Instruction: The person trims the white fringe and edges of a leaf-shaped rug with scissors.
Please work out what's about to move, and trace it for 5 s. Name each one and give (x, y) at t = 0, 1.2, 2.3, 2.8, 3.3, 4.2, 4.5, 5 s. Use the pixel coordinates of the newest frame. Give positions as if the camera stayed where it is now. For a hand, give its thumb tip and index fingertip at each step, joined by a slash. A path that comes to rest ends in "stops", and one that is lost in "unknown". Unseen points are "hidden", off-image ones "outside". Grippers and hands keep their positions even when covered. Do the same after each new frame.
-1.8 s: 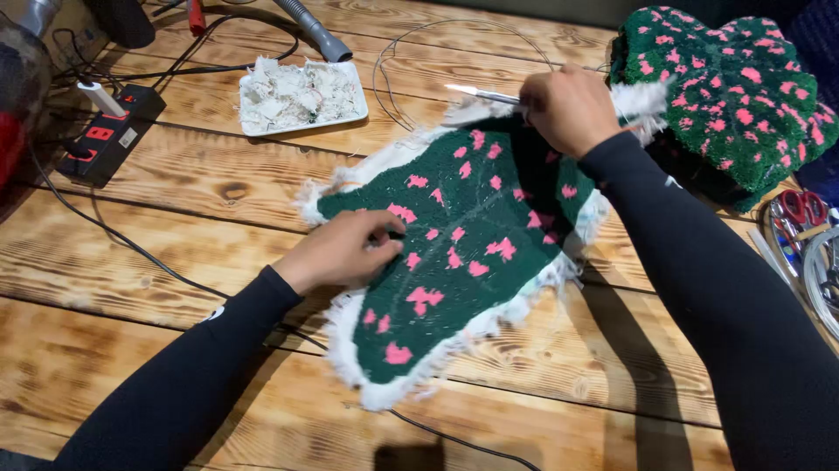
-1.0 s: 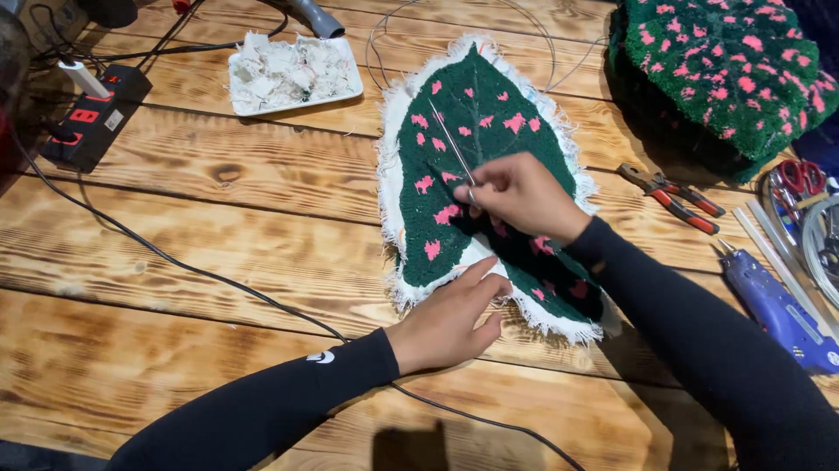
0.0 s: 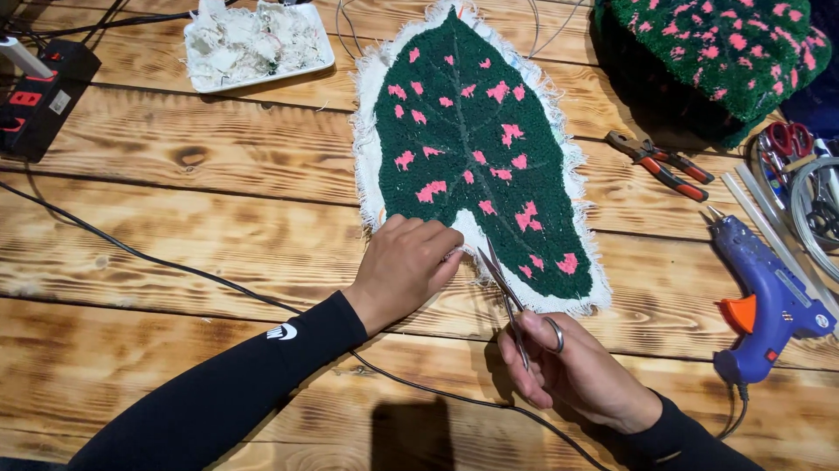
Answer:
silver metal scissors: (510, 302) (492, 294) (491, 289) (491, 284) (491, 278) (487, 273) (491, 271) (494, 267)
left hand: (461, 256)/(455, 249) (469, 273)/(470, 259) (469, 265)/(465, 256) (468, 262)/(463, 253) (463, 258)/(461, 242) (460, 254)/(457, 238) (455, 251)/(451, 237) (452, 237)/(440, 227)
right hand: (529, 310)/(512, 362) (492, 307)/(490, 347) (489, 301)/(492, 340) (487, 294)/(496, 336) (488, 290)/(494, 330) (483, 287)/(494, 326) (489, 284)/(495, 323) (493, 282)/(497, 320)

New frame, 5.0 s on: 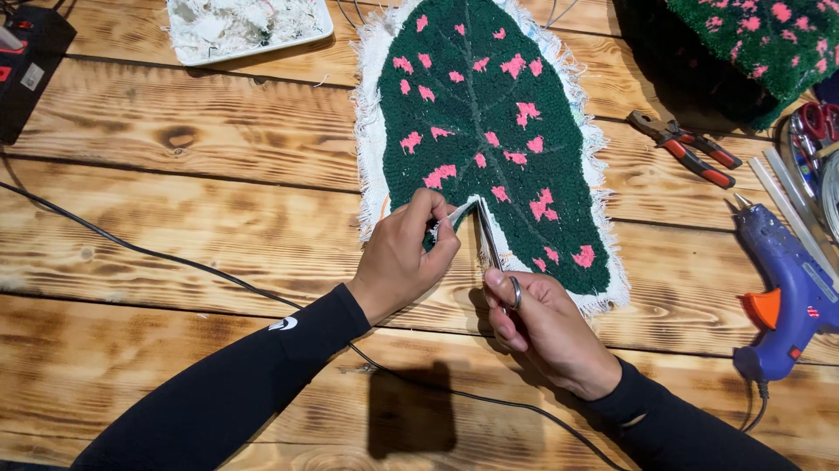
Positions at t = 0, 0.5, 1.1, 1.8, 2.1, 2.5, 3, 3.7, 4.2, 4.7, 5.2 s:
silver metal scissors: (494, 256) (493, 255) (490, 255) (492, 254) (490, 256) (493, 255) (493, 255) (531, 263) (541, 269) (532, 275) (529, 274)
left hand: (451, 226)/(439, 214) (450, 225)/(440, 214) (459, 242)/(452, 228) (458, 241)/(451, 229) (458, 241)/(451, 229) (455, 238)/(448, 225) (454, 238)/(445, 226) (459, 260)/(461, 235) (458, 262)/(460, 239) (462, 262)/(468, 247) (461, 264)/(467, 248)
right hand: (494, 271)/(497, 310) (493, 268)/(497, 310) (484, 269)/(498, 312) (487, 270)/(498, 310) (482, 274)/(493, 310) (487, 271)/(500, 311) (490, 271)/(501, 309) (548, 277)/(558, 318) (559, 283)/(596, 311) (548, 294)/(593, 319) (546, 294)/(588, 319)

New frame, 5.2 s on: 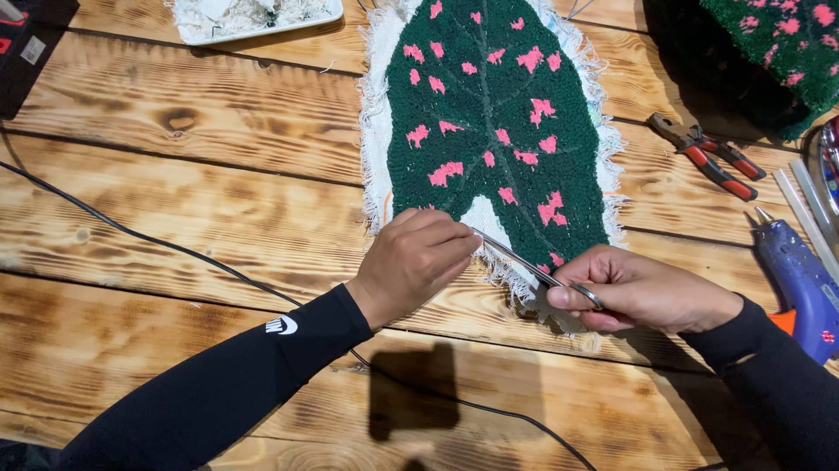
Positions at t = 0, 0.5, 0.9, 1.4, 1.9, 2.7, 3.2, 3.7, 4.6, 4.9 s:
silver metal scissors: (537, 272) (535, 272) (528, 269) (525, 268) (526, 268) (528, 268) (527, 267) (523, 269) (522, 303) (525, 304)
left hand: (469, 258)/(476, 243) (468, 258)/(474, 244) (467, 261)/(471, 245) (466, 259)/(471, 244) (466, 264)/(469, 246) (467, 265)/(468, 247) (467, 265)/(468, 247) (467, 266)/(468, 248) (442, 260)/(440, 254) (442, 262)/(438, 255)
right hand: (554, 294)/(595, 321) (552, 296)/(585, 324) (544, 295)/(586, 320) (541, 292)/(573, 320) (540, 292)/(571, 320) (546, 287)/(574, 318) (542, 287)/(557, 320) (533, 296)/(571, 323) (533, 317)/(561, 355) (537, 318)/(567, 354)

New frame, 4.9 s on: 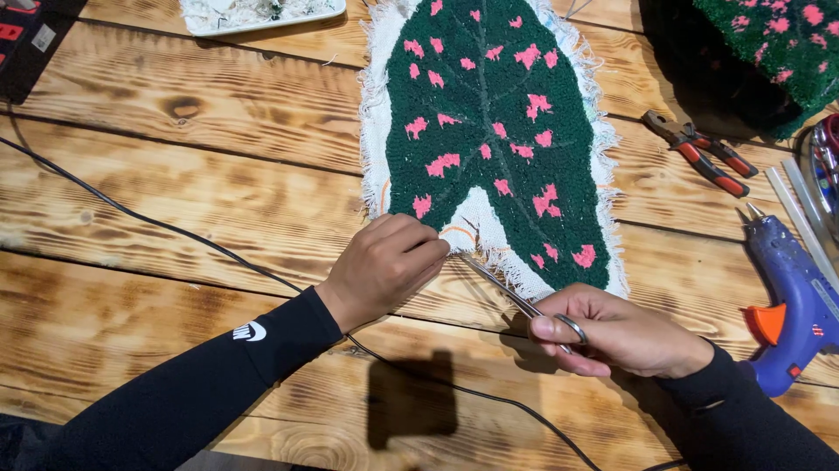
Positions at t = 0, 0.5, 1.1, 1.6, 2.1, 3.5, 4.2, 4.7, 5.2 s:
silver metal scissors: (524, 305) (515, 298) (510, 299) (503, 291) (501, 289) (501, 291) (502, 312) (494, 309) (489, 309)
left hand: (442, 261)/(438, 254) (444, 260)/(446, 251) (445, 263)/(449, 249) (443, 264)/(451, 249) (443, 264)/(449, 251) (446, 266)/(445, 255) (418, 269)/(422, 259) (415, 274)/(430, 259) (414, 275)/(430, 260)
right hand: (537, 319)/(566, 356) (525, 317)/(557, 353) (519, 324)/(552, 353) (508, 315)/(543, 345) (509, 317)/(544, 346) (507, 316)/(538, 346) (515, 332)/(537, 369) (507, 328)/(532, 371) (497, 327)/(523, 371)

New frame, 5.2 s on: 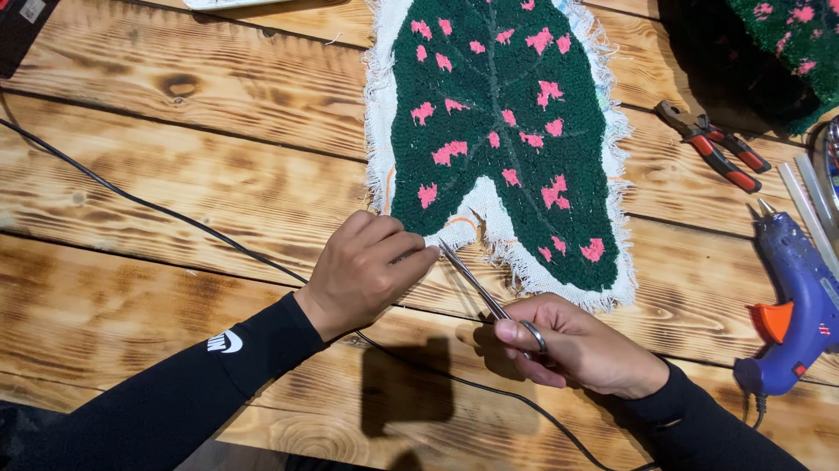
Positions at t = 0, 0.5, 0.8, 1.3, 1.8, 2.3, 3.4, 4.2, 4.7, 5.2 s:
right hand: (502, 322)/(526, 367) (494, 324)/(518, 365) (486, 327)/(520, 365) (487, 329)/(519, 368) (485, 333)/(515, 364) (491, 328)/(523, 365) (489, 329)/(522, 363) (487, 330)/(520, 362) (503, 321)/(529, 360) (514, 328)/(533, 366)

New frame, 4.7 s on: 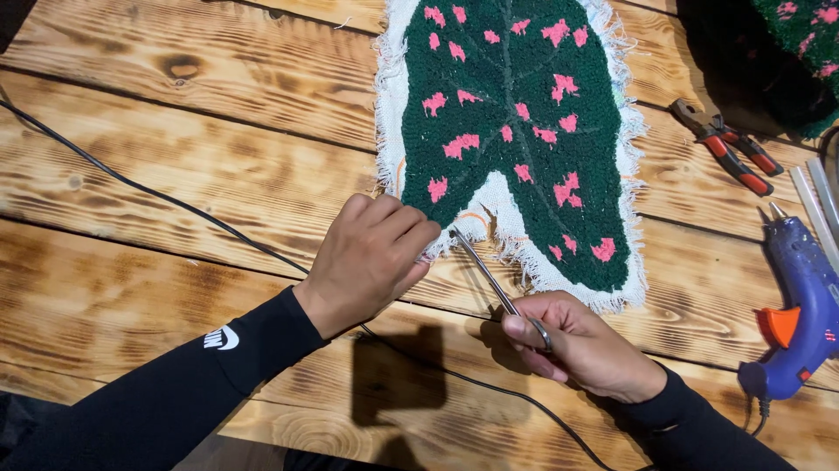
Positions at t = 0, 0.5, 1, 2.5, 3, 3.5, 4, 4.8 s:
silver metal scissors: (503, 297) (509, 301) (511, 315) (504, 302) (508, 309) (493, 312) (491, 314) (484, 310)
left hand: (427, 265)/(434, 233) (428, 261)/(431, 243) (428, 257)/(429, 243) (432, 252)/(433, 237) (432, 256)/(433, 234) (422, 262)/(424, 252) (423, 261)/(415, 257) (423, 257)/(419, 250)
right hand: (510, 316)/(535, 355) (521, 323)/(539, 362) (525, 338)/(548, 374) (513, 316)/(524, 357) (521, 331)/(530, 367) (502, 339)/(522, 375) (497, 340)/(514, 377) (488, 337)/(510, 373)

